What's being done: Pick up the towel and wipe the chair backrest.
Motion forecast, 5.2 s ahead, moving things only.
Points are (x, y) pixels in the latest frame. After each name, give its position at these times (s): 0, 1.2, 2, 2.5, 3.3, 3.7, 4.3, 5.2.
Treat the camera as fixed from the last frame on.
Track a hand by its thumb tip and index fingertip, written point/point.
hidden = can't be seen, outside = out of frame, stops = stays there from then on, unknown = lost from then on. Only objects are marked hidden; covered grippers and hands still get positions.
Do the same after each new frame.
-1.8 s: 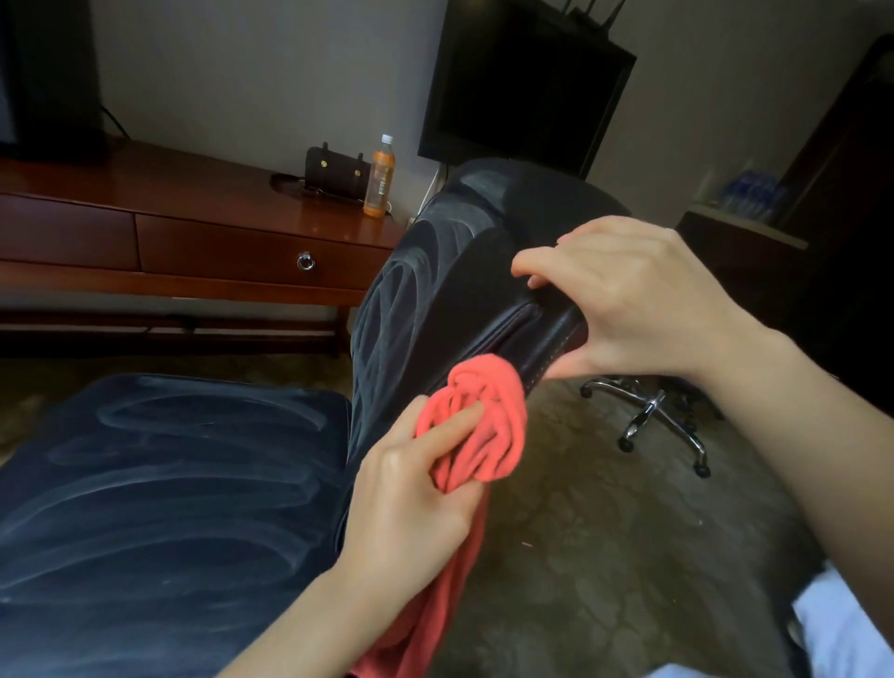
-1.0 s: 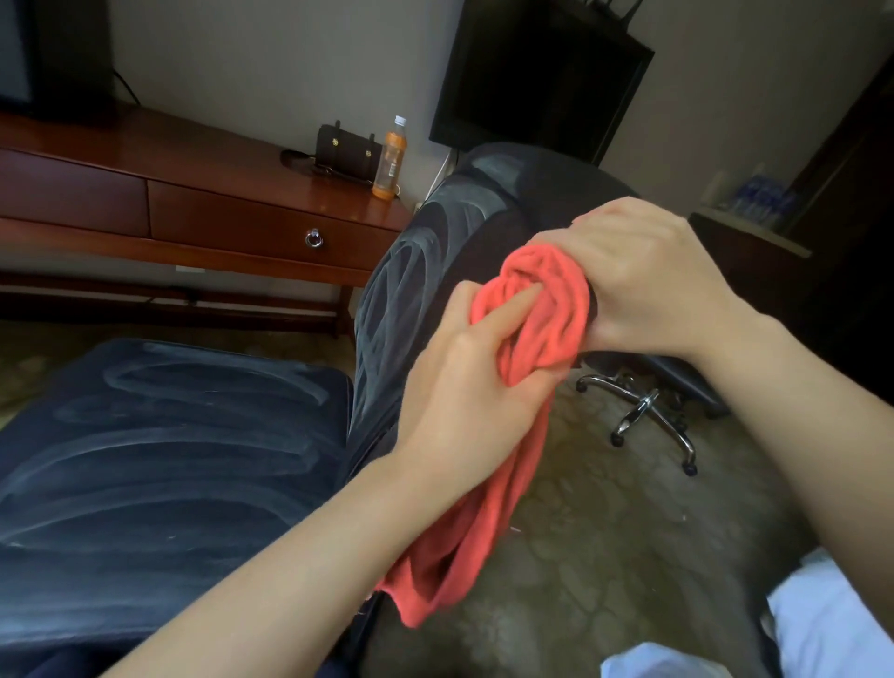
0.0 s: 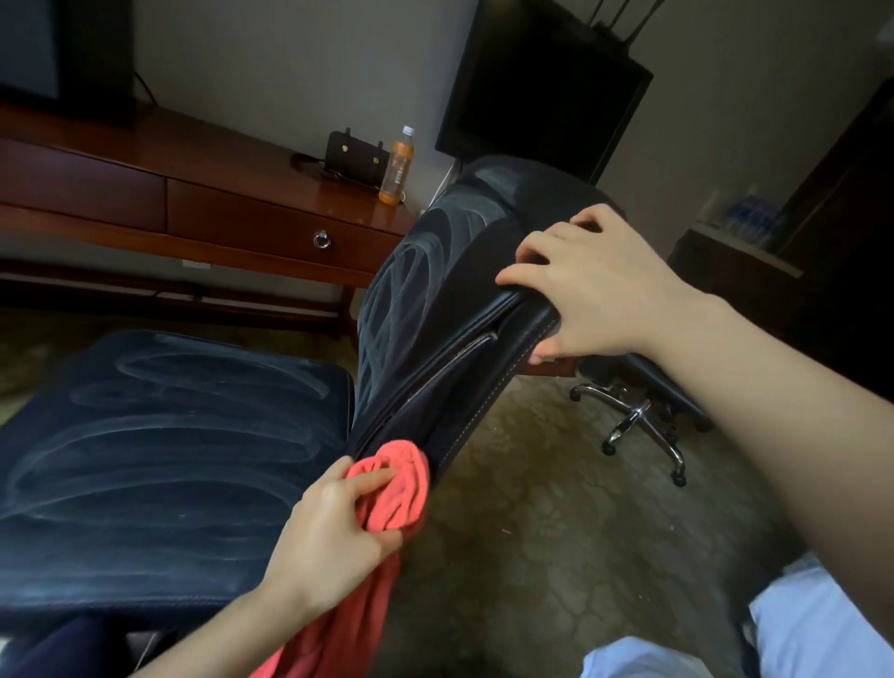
red towel: (387, 514) (366, 478) (354, 546) (431, 460) (425, 490) (453, 447) (391, 549) (388, 469)
left hand: (403, 533)/(402, 456) (365, 479)/(406, 432) (389, 496)/(394, 415) (451, 465)/(455, 400) (447, 498)/(439, 419) (470, 457)/(466, 379) (402, 557)/(396, 482) (388, 481)/(401, 456)
right hand: (516, 349)/(488, 268) (502, 376)/(483, 312) (498, 393)/(483, 314) (487, 385)/(484, 314) (497, 385)/(485, 313) (494, 378)/(484, 315) (498, 384)/(475, 314) (461, 446)/(417, 363)

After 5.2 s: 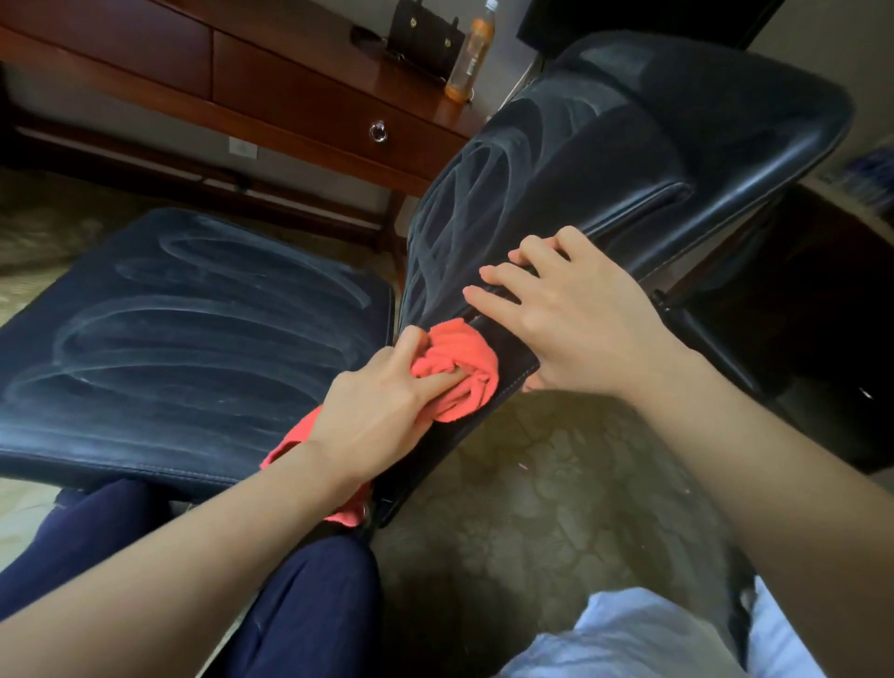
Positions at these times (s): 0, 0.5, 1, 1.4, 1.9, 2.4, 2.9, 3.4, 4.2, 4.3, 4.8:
red towel: (440, 391) (409, 433) (356, 483) (474, 475) (427, 512) (401, 578) (433, 469) (399, 552) (392, 485) (392, 488) (374, 569)
left hand: (440, 404)/(455, 380) (408, 447)/(422, 424) (365, 502)/(367, 426) (492, 413)/(482, 364) (433, 478)/(431, 429) (420, 517)/(408, 481) (442, 467)/(449, 418) (402, 507)/(403, 481) (395, 491)/(401, 448) (393, 499)/(398, 461) (391, 533)/(386, 534)
right hand: (525, 379)/(489, 277) (526, 372)/(491, 276) (528, 380)/(489, 281) (520, 363)/(487, 273) (522, 359)/(483, 274) (523, 364)/(473, 288) (491, 357)/(436, 329) (494, 358)/(433, 328) (495, 357)/(436, 328) (498, 358)/(435, 328) (499, 364)/(434, 328)

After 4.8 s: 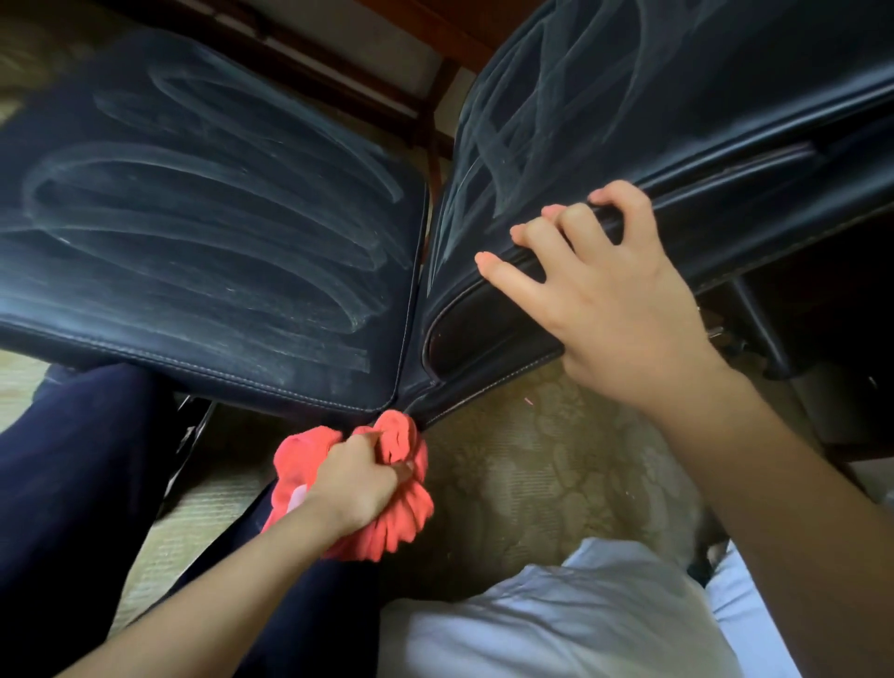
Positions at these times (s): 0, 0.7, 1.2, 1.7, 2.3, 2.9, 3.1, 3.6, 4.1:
red towel: (384, 496) (376, 512) (388, 512) (390, 538) (404, 523) (434, 366) (503, 318) (479, 285) (396, 354)
left hand: (407, 463)/(400, 462) (388, 445)/(394, 448) (416, 433)/(426, 405) (391, 472)/(373, 445) (421, 459)/(417, 427) (472, 266)/(471, 257) (604, 153)/(592, 157) (519, 166)/(515, 180) (410, 278)/(413, 282)
right hand: (587, 299)/(508, 237) (570, 306)/(492, 242) (584, 299)/(493, 244) (576, 304)/(487, 245) (576, 303)/(489, 249) (648, 306)/(544, 222) (614, 320)/(633, 179) (606, 291)/(631, 167) (614, 312)/(631, 176)

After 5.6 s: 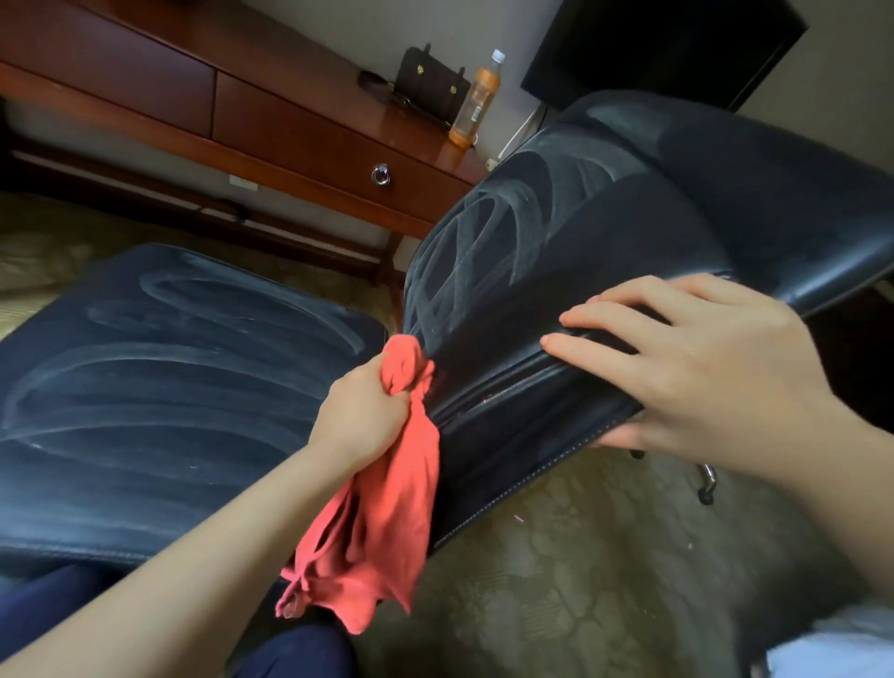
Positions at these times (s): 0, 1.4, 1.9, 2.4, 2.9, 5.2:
red towel: (388, 489) (400, 434) (398, 456) (577, 368) (534, 321) (466, 372)
left hand: (410, 379)/(412, 376) (452, 319)/(449, 324) (453, 354)/(449, 360) (728, 202)/(726, 201) (667, 150)/(652, 141) (544, 232)/(537, 251)
right hand: (566, 407)/(561, 324) (576, 370)/(582, 339) (578, 413)/(574, 343) (662, 361)/(729, 289) (652, 368)/(734, 310) (638, 394)/(627, 333)

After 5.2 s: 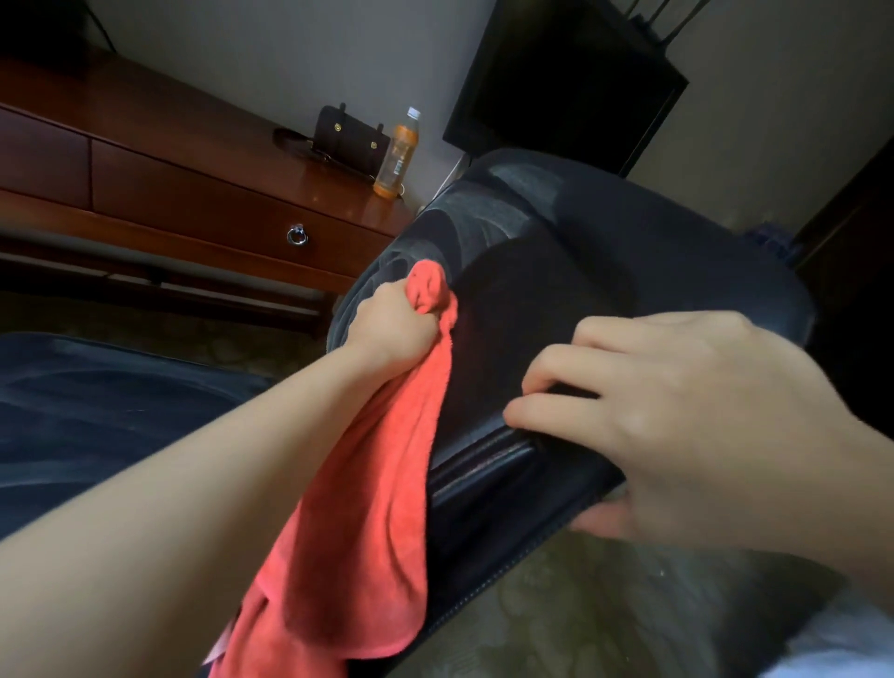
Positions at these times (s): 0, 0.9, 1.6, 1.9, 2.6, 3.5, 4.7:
red towel: (370, 482) (278, 648) (332, 556) (320, 571) (331, 520) (338, 511) (317, 537)
left hand: (446, 309)/(442, 328) (345, 480)/(338, 496) (345, 404)/(339, 382) (318, 444)/(311, 417) (381, 377)/(360, 385) (351, 373)/(342, 365) (351, 403)/(348, 384)
right hand: (555, 521)/(537, 439) (511, 536)/(391, 501) (464, 502)/(405, 478) (461, 506)/(397, 470) (491, 491)/(420, 462) (477, 491)/(410, 460) (368, 564)/(371, 502)

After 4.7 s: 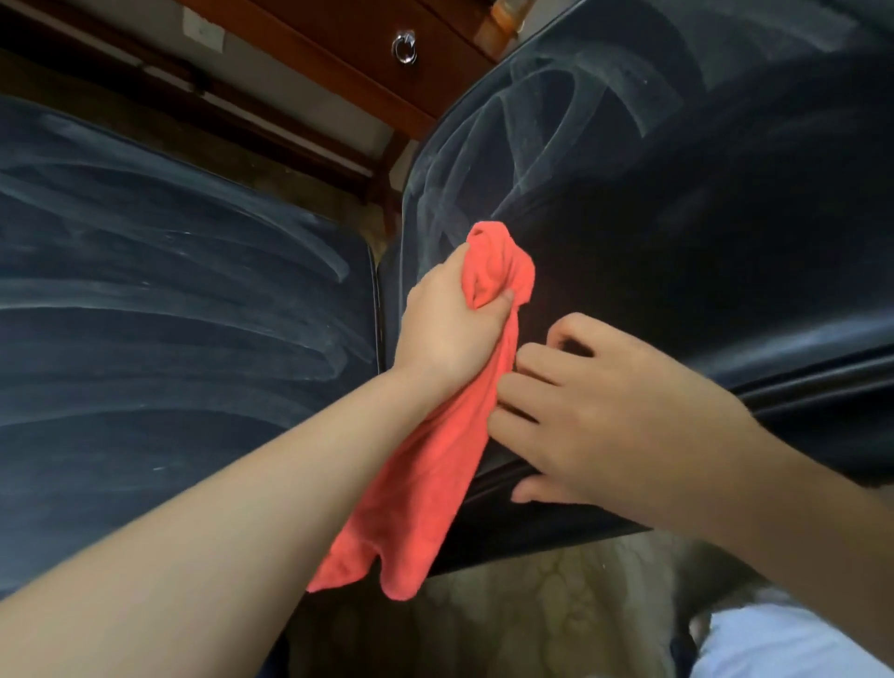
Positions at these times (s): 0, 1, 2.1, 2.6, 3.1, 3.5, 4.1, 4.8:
red towel: (436, 433) (376, 551) (378, 459) (352, 524) (372, 594) (370, 478) (361, 488) (362, 574)
left hand: (505, 285)/(498, 259) (404, 466)/(405, 463) (406, 330)/(420, 281) (383, 425)/(417, 396) (385, 549)/(410, 541) (414, 352)/(410, 330) (379, 370)/(390, 338) (393, 487)/(406, 460)
right hand: (519, 486)/(538, 417) (501, 466)/(508, 408) (495, 458)/(507, 405) (496, 465)/(509, 407) stops

